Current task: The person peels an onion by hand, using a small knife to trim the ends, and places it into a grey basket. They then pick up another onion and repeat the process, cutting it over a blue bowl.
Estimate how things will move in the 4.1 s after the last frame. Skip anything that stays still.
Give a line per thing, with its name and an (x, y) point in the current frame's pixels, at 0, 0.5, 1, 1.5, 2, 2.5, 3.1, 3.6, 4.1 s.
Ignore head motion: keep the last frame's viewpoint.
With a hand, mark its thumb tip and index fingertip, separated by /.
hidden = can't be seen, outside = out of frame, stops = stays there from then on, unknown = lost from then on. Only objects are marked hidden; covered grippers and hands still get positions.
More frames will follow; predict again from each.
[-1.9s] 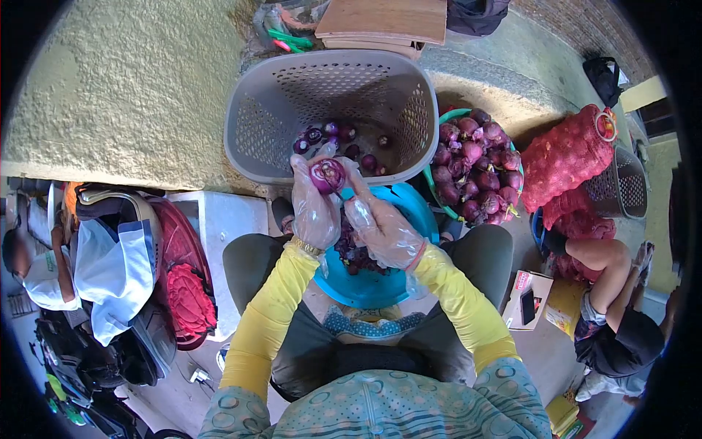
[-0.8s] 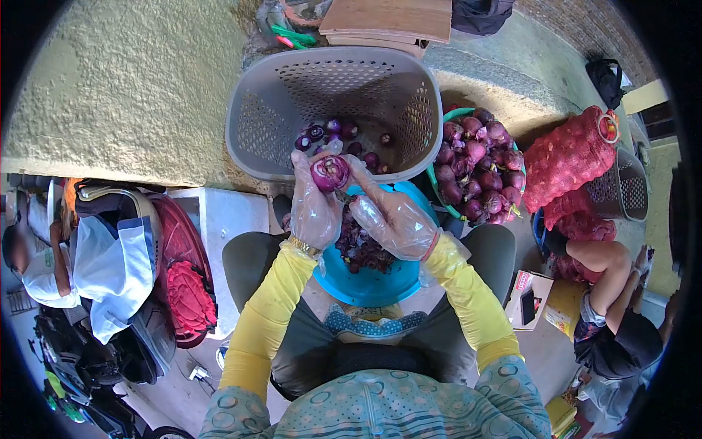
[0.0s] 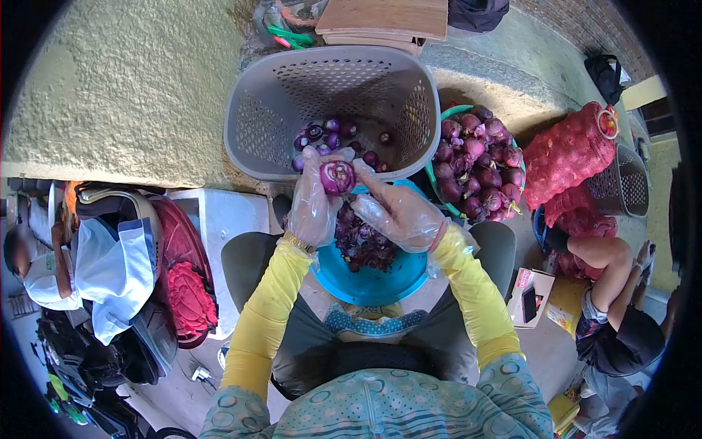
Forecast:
red onion: (337, 177) (343, 188) (343, 210) (336, 218) (328, 201) (331, 203) (343, 206) stops
small red-handled knife: (353, 199) (365, 197) hidden hidden hidden hidden (374, 209) stops
left hand: (298, 151)/(342, 153) (319, 151)/(356, 170) (340, 169)/(368, 195) (336, 180)/(350, 214) (314, 163)/(343, 192) (320, 166)/(347, 195) (339, 169)/(357, 201) (346, 173)/(357, 199) (341, 174)/(351, 197)
right hand: (360, 204)/(357, 158) (366, 209)/(355, 169) (370, 231)/(349, 197) (369, 242)/(345, 220) (380, 262)/(386, 251) (373, 230)/(376, 214) (356, 227)/(384, 213) (352, 228)/(384, 220) (352, 225)/(378, 216)

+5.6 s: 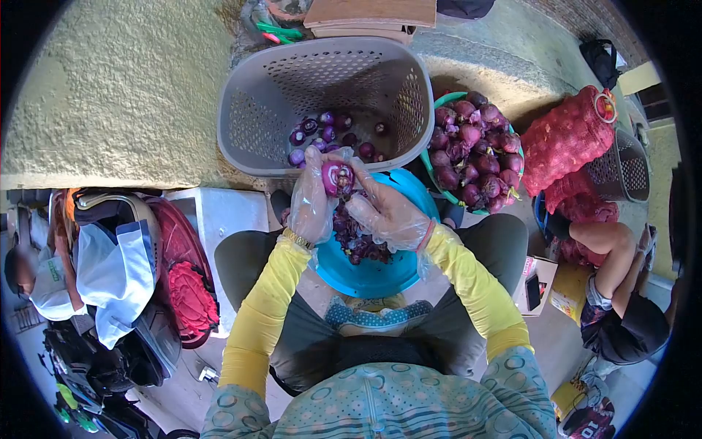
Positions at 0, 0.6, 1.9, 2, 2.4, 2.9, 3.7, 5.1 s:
red onion: (337, 178) (336, 182) (340, 196) (339, 200) (334, 207) (324, 202) (330, 176) (313, 146)
small red-handled knife: hidden hidden (361, 204) (361, 208) hidden hidden (380, 226) (374, 220)
left hand: (306, 150)/(345, 158) (309, 154)/(342, 163) (332, 157)/(352, 178) (333, 162)/(345, 173) (328, 165)/(351, 201) (313, 166)/(332, 191) (315, 157)/(334, 152) (297, 157)/(308, 127)
right hand: (353, 205)/(349, 170) (352, 204)/(349, 169) (356, 211)/(350, 176) (356, 215)/(352, 183) (355, 226)/(339, 200) (357, 243)/(337, 220) (383, 239)/(385, 228) (389, 243)/(379, 228)

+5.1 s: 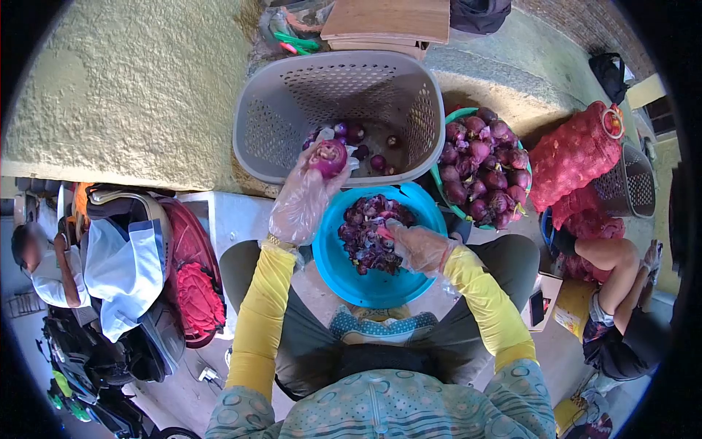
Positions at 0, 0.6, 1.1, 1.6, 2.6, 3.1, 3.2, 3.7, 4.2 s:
red onion: (328, 158) (333, 170) (320, 170) (324, 169) (339, 165) (358, 167) (358, 168) (350, 165) (351, 166)
small red-handled knife: (383, 232) (384, 227) (380, 227) (384, 213) (394, 172) (396, 168) (395, 168) (393, 176) (385, 185)
left hand: (312, 168)/(323, 139) (342, 201)/(333, 142) (333, 200)/(324, 142) (337, 200)/(326, 140) (353, 197)/(344, 136) (368, 200)/(361, 144) (368, 200)/(360, 145) (356, 195)/(347, 140) (360, 198)/(351, 140)
right hand: (397, 255)/(387, 240) (401, 240)/(390, 226) (392, 239)/(382, 224) (398, 255)/(396, 241) (383, 190)/(398, 171) (381, 189)/(408, 176) (382, 188)/(408, 177) (414, 185)/(395, 164) (402, 199)/(381, 176)

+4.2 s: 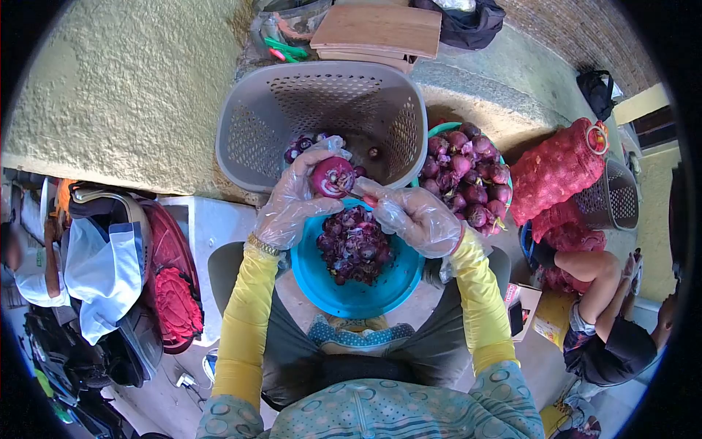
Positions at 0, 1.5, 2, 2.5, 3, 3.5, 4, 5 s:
red onion: (332, 178) (343, 184) (340, 183) (346, 189) (349, 197) (347, 197) (350, 199) (350, 213)
small red-handled knife: (365, 199) (371, 200) (373, 201) (379, 209) (385, 211) (383, 210) (386, 211) (384, 219)
left hand: (339, 211)/(333, 152) (348, 217)/(343, 161) (344, 216)/(343, 155) (345, 223)/(347, 161) (346, 227)/(352, 172) (347, 227)/(351, 172) (348, 227)/(353, 176) (347, 237)/(355, 188)
right hand: (382, 212)/(361, 189) (381, 209)/(375, 184) (386, 207)/(378, 185) (391, 216)/(381, 186) (387, 220)/(373, 181) (378, 217)/(370, 179) (379, 221)/(369, 185) (381, 231)/(364, 191)

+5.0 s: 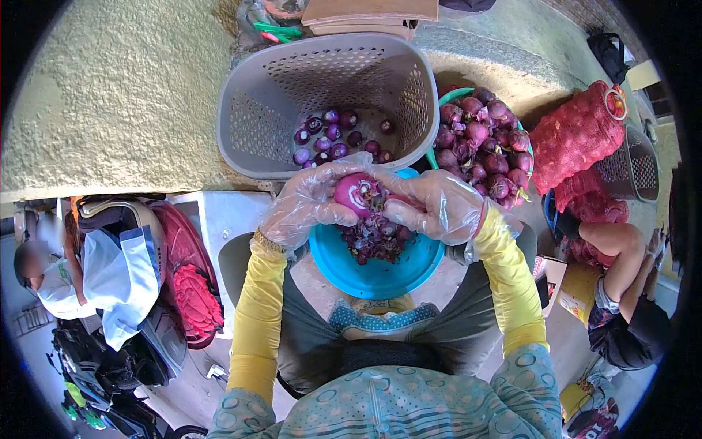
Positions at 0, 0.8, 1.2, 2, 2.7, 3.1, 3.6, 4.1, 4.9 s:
red onion: (358, 194) (347, 177) (349, 188) (340, 182) (341, 189) (344, 192) (343, 186) stops
small red-handled knife: (395, 199) (376, 187) (383, 193) (379, 190) (380, 198) (380, 201) (377, 198) (375, 196) (369, 196)
left hand: (356, 221)/(362, 166) (355, 207)/(342, 155) (354, 210)/(345, 163) (363, 207)/(337, 154) (361, 216)/(344, 166) (360, 215)/(342, 169) (363, 213)/(346, 162) (362, 213)/(335, 161) (350, 206)/(335, 165)
right hand: (392, 212)/(371, 169) (380, 198)/(367, 159) (385, 202)/(370, 167) (377, 202)/(361, 161) (376, 213)/(360, 181) (376, 209)/(362, 177) (373, 205)/(364, 167) (368, 209)/(355, 171) (369, 209)/(351, 181)

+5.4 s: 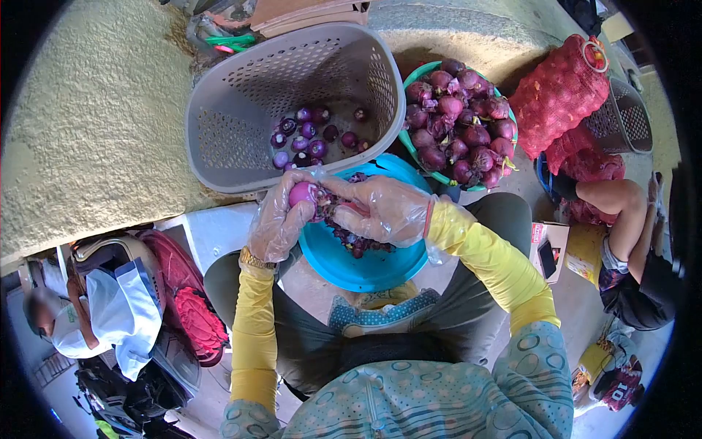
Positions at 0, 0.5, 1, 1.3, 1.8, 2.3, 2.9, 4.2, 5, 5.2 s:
red onion: (306, 198) (305, 197) (297, 193) (299, 199) (314, 211) (319, 216) (312, 207) (286, 175) (287, 169) (291, 169)
small red-handled knife: (347, 203) (343, 204) (348, 209) (343, 187) (349, 197) (347, 208) (350, 208) hidden (326, 181) (327, 182)
left hand: (309, 203)/(311, 186) (303, 194)/(307, 181) (285, 182)/(302, 172) (284, 184)/(309, 183) (307, 187)/(327, 192) (320, 197)/(329, 200) (314, 203)/(319, 195) (275, 180)/(286, 156) (286, 185)/(283, 148) (291, 187)/(284, 148)
right hand: (340, 217)/(323, 178) (337, 216)/(339, 190) (344, 221)/(346, 197) (343, 201)/(347, 184) (335, 223)/(361, 193) (331, 231)/(366, 209) (327, 225)/(371, 227) (345, 208)/(360, 194) (342, 195)/(327, 163) (344, 195)/(330, 163)

